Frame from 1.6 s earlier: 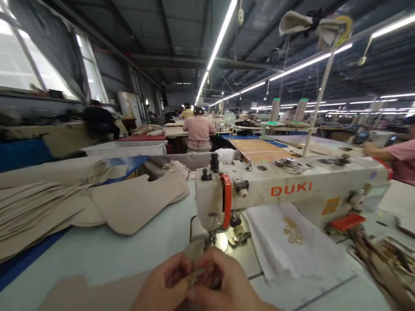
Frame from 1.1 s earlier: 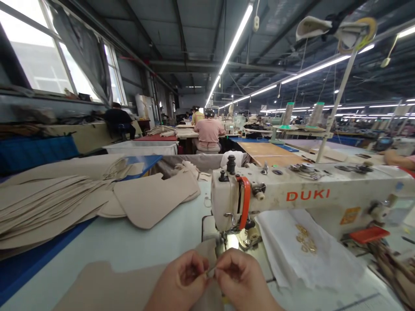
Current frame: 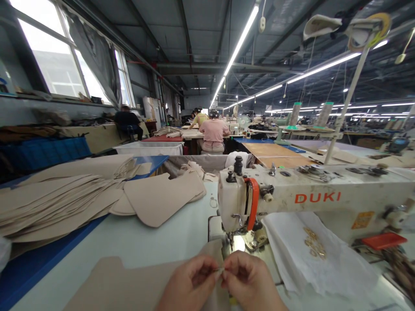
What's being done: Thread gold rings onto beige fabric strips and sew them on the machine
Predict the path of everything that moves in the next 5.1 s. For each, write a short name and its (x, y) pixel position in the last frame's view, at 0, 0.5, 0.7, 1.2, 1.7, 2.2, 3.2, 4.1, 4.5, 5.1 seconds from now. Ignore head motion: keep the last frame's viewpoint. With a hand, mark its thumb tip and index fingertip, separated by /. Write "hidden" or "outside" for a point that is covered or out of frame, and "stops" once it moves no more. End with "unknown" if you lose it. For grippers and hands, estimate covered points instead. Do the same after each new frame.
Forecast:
beige fabric panel: (148, 285) (148, 285) (145, 291) (150, 305) (152, 305) (152, 301) (160, 291) (155, 295) (152, 304) (173, 281)
small beige strip with gold ring: (220, 272) (222, 274) (223, 270) (217, 267) (224, 262) (224, 265) (227, 263) (225, 265) (224, 268) (233, 250)
left hand: (218, 274)/(218, 276) (216, 274)/(219, 281) (203, 263)/(209, 253) (208, 275)/(216, 264) (218, 266)/(223, 280) (216, 267)/(224, 277) (224, 262)/(228, 272) (223, 264)/(227, 274) (218, 269)/(228, 277) (230, 252)/(239, 257)
right hand: (220, 276)/(222, 278) (229, 280)/(224, 286) (230, 276)/(229, 277) (221, 269)/(224, 274) (225, 266)/(227, 272) outside outside (227, 301)/(224, 299) (226, 300)/(223, 290) (237, 282)/(237, 273)

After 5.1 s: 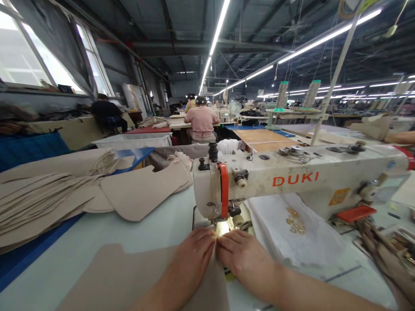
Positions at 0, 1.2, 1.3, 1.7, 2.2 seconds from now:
beige fabric panel: (149, 275) (153, 262) (152, 264) (150, 269) (151, 263)
left hand: (211, 240)/(221, 243) (210, 233)/(219, 237) stops
right hand: (219, 265)/(220, 258) (217, 255)/(217, 250) (215, 261)/(216, 256) (216, 265)/(220, 263) (216, 265)/(220, 263)

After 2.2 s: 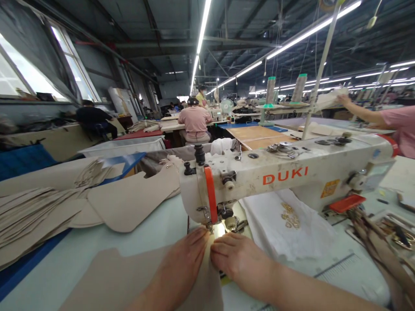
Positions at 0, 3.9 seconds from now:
beige fabric panel: (144, 276) (89, 188)
left hand: (199, 247)/(212, 239) (58, 168)/(76, 173)

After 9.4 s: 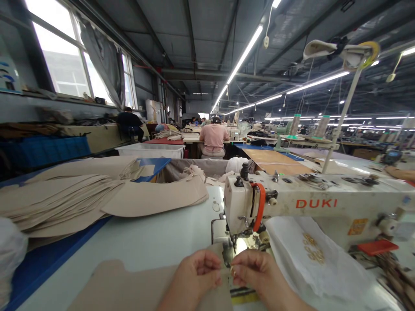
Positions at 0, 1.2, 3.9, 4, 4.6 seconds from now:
beige fabric panel: (152, 287) (152, 287) (152, 287) (152, 287) (160, 295)
gold ring: (232, 272) (224, 269) (224, 276) (224, 277) (220, 274)
right hand: (232, 269)/(230, 270) (225, 269)/(224, 272) (232, 279)/(227, 286) (232, 279)/(227, 287) (234, 278)/(232, 278)

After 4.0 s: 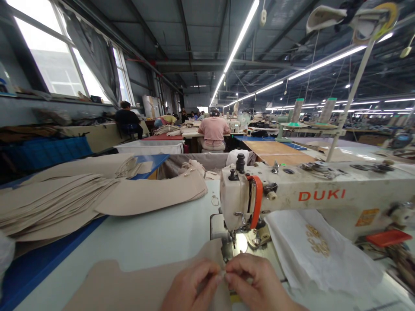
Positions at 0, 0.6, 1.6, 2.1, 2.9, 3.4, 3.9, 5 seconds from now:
beige fabric panel: (146, 287) (154, 296) (159, 302) (157, 302) (162, 293) (164, 292) (161, 292) (174, 266)
gold ring: (222, 275) (218, 271) (226, 263) hidden hidden hidden hidden hidden
small beige fabric strip: (224, 274) (225, 269) (230, 261) (229, 268) (231, 266) (232, 265) (230, 264) (234, 243)
right hand: (230, 277)/(225, 285) (233, 274)/(230, 275) unknown

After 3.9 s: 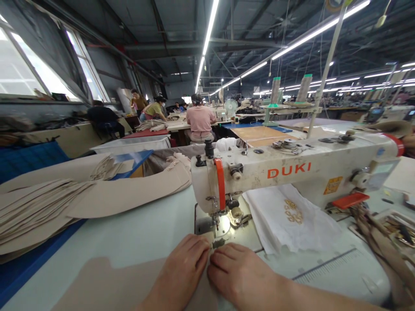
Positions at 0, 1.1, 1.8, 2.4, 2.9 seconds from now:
beige fabric panel: (139, 283) (153, 257) (156, 245) (154, 258) (159, 253)
small beige fabric strip: (211, 246) (216, 227) (217, 223) (216, 228) (218, 228)
left hand: (207, 248)/(212, 256) (211, 232)/(220, 233) (212, 226)/(220, 227) (209, 235)/(218, 228) unknown
right hand: (213, 285)/(213, 278) (221, 253)/(218, 247) (219, 246)/(217, 239) (220, 257)/(223, 255) (219, 258)/(223, 255)

